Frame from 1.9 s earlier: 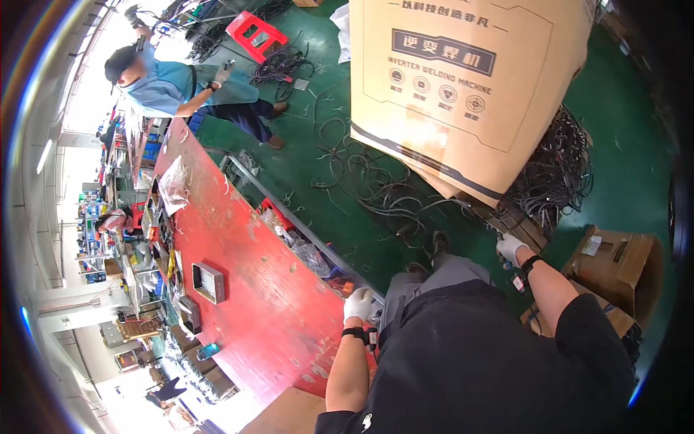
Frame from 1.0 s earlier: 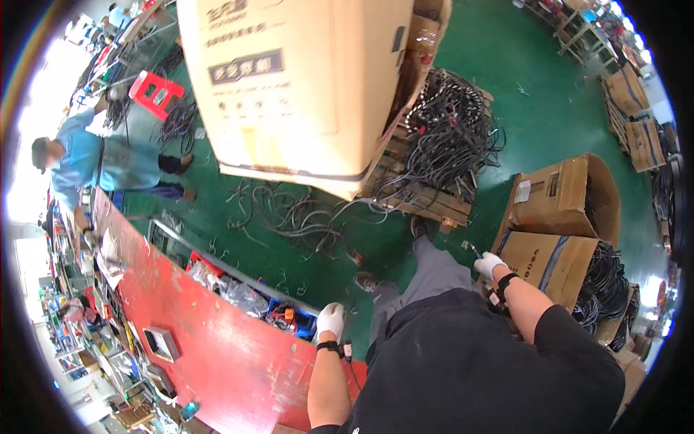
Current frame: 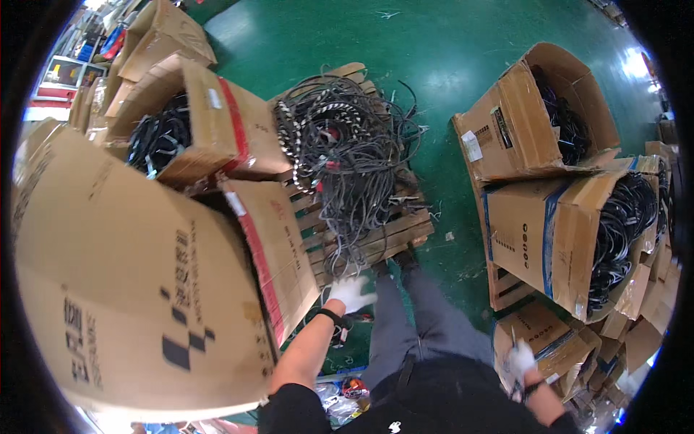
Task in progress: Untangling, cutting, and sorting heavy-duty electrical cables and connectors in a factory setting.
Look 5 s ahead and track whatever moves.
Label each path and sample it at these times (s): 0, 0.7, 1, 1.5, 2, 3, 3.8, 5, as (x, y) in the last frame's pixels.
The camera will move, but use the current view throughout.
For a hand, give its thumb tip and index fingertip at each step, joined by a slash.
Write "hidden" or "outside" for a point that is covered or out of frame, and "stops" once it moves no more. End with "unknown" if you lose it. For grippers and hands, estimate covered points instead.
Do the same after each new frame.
coiled grey welding cable bundle: (356, 197) (361, 185) (364, 186) (364, 253) (332, 367) outside outside outside
blue-handled cutting pliers: (514, 339) (510, 343) (508, 345) (505, 348) (432, 289) outside outside outside
left hand: (371, 299)/(363, 283) (386, 184)/(370, 180) (379, 193)/(370, 191) (356, 264)/(349, 256) (327, 400)/(318, 390) outside outside outside
right hand: (507, 348)/(507, 351) (466, 412)/(470, 413) (466, 420)/(472, 416) (498, 356)/(498, 350) (433, 306)/(431, 296) outside outside outside

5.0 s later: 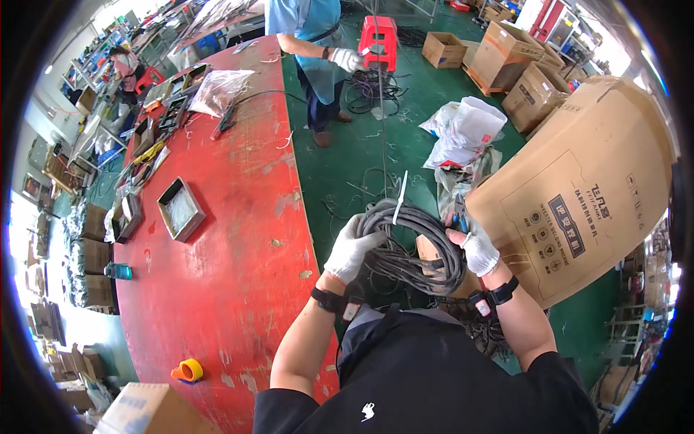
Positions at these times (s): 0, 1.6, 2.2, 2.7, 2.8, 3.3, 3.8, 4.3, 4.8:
coiled grey welding cable bundle: (412, 246) (389, 246) (392, 245) (390, 237) (393, 235) (396, 234) (304, 193) (271, 250) (272, 248)
blue-handled cutting pliers: (461, 215) (419, 241) (420, 244) (427, 227) (421, 229) (403, 232) (433, 218) (382, 249) (345, 293)
left hand: (383, 234)/(377, 214) (371, 241)/(371, 224) (374, 240)/(376, 223) (372, 231)/(370, 221) (376, 230)/(374, 220) (375, 226)/(384, 213) (249, 218)/(260, 216) (247, 289)/(257, 288) (268, 301)/(260, 307)
right hand: (447, 232)/(448, 225) (420, 250)/(428, 237) (418, 254)/(427, 244) (416, 233)/(419, 234) (409, 237)/(412, 237) (393, 240)/(395, 239) (424, 225)/(424, 223) (378, 260)/(381, 259) (347, 304)/(342, 292)

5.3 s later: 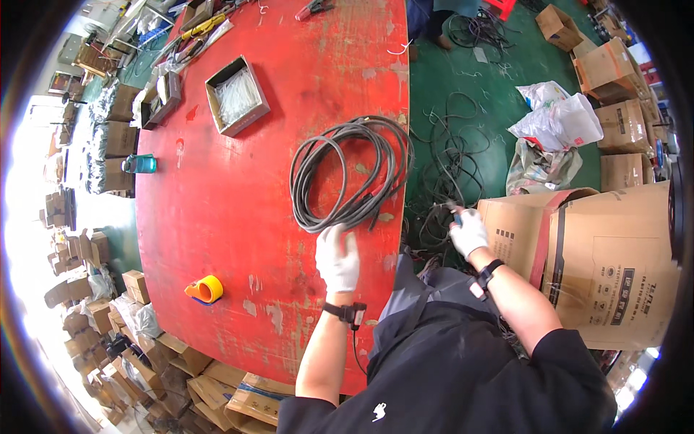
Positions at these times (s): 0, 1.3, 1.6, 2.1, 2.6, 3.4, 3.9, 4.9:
blue-handled cutting pliers: (455, 216) (416, 223) (419, 221) (421, 214) (420, 213) (426, 208) (446, 232) (448, 234)
left hand: (351, 235)/(342, 227) (388, 219)/(386, 214) (389, 222)/(388, 218) (394, 220)/(390, 217) (394, 221)/(391, 218) (395, 218)/(390, 217) (352, 234)/(335, 212) (359, 200)/(352, 199)
right hand: (453, 226)/(457, 213) (418, 241)/(410, 224) (419, 235)/(411, 222) (421, 225)/(433, 224) (416, 221)/(429, 221) (418, 218)/(434, 214) (441, 241)/(451, 236) (442, 244)/(450, 243)

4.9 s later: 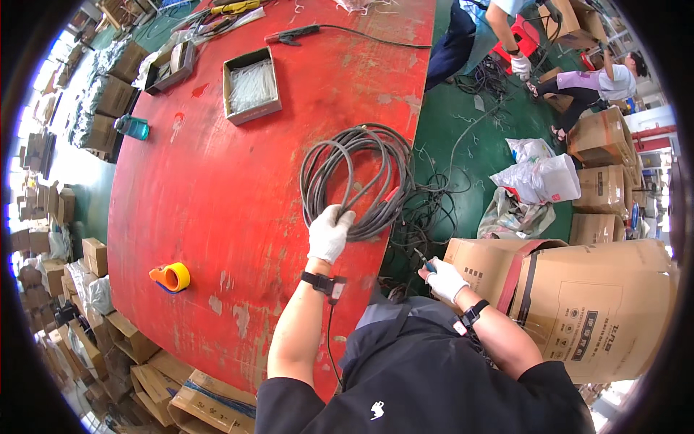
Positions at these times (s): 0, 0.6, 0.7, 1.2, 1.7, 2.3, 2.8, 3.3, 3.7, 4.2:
coiled grey welding cable bundle: (357, 181) (355, 184) (356, 183) (357, 182) (354, 183) (287, 220) (290, 221) (293, 226) stops
blue-handled cutting pliers: (426, 263) (414, 248) (414, 249) (413, 249) (414, 250) (415, 249) (376, 252) (349, 257) (353, 255) (368, 250)
left hand: (350, 217)/(342, 215) (340, 227)/(335, 222) (345, 228)/(341, 223) (357, 238)/(347, 220) (356, 235)/(352, 214) (331, 227)/(321, 224) (325, 248)/(321, 249) (320, 266)/(323, 262) (331, 266)/(332, 261) (345, 266)/(344, 262)
right hand: (419, 272)/(427, 271) (408, 262)/(408, 254) (407, 263)/(408, 255) (407, 263)/(409, 256) (408, 264)/(410, 257) (409, 262)/(411, 256) (382, 267)/(372, 255) (359, 271)/(346, 262) (357, 265)/(360, 260) (365, 257)/(382, 251)

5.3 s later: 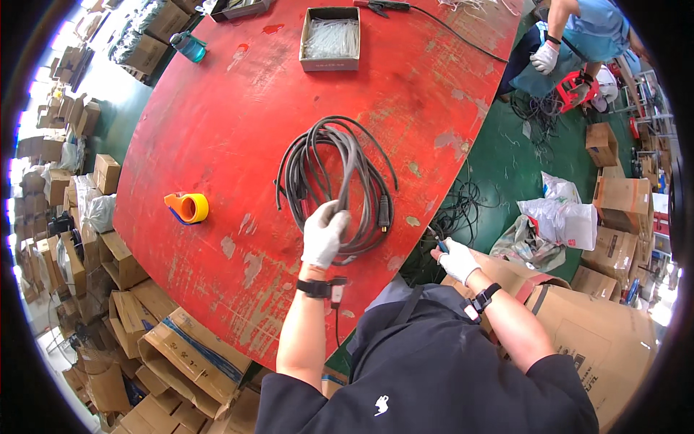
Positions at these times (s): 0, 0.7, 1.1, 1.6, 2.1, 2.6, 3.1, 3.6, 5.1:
coiled grey welding cable bundle: (336, 187) (340, 188) (356, 185) (377, 176) stops
blue-handled cutting pliers: (440, 243) (438, 245) (437, 250) (446, 252) (440, 257) (446, 261) (445, 258) (434, 247) (389, 245)
left hand: (344, 212)/(345, 206) (320, 214)/(312, 204) (349, 216)/(352, 223) (373, 233)/(369, 238) (356, 204)/(356, 209) (361, 227)/(363, 220) (358, 213)/(352, 210) (352, 218)/(353, 214) (373, 229)/(374, 221)
right hand: (433, 253)/(442, 252) (430, 254)/(438, 254) (430, 259)/(439, 260) (438, 260)/(445, 262) (434, 266)/(443, 265) (439, 269)/(446, 270) (438, 267)/(445, 269) (427, 261)/(429, 257) (392, 262)/(380, 250)

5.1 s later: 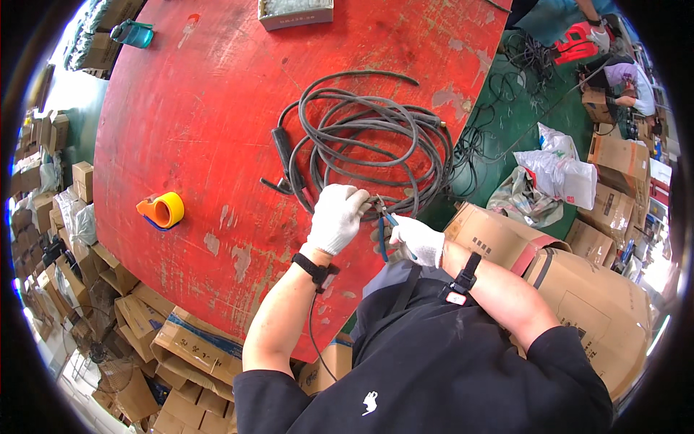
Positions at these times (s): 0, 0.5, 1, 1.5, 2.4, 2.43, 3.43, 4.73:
coiled grey welding cable bundle: (369, 146) (368, 147) (367, 147) (368, 147) (368, 149) (371, 150) (324, 87) (330, 62)
blue-handled cutting pliers: (385, 220) (385, 217) (387, 214) (392, 205) (461, 227) (460, 228) (483, 241) (481, 258)
left hand: (366, 207)/(366, 198) (362, 206)/(358, 198) (361, 211)/(358, 202) (356, 212)/(354, 204) (382, 213)/(377, 199) (382, 213)/(377, 201) (286, 128)/(257, 115) (337, 132)/(314, 87)
right hand: (390, 241)/(376, 226) (380, 233)/(378, 231) (383, 223)/(394, 229) (387, 218)/(395, 220) (449, 236)/(452, 235) (449, 237)/(451, 236) (472, 247)/(473, 247) (471, 263)/(471, 263)

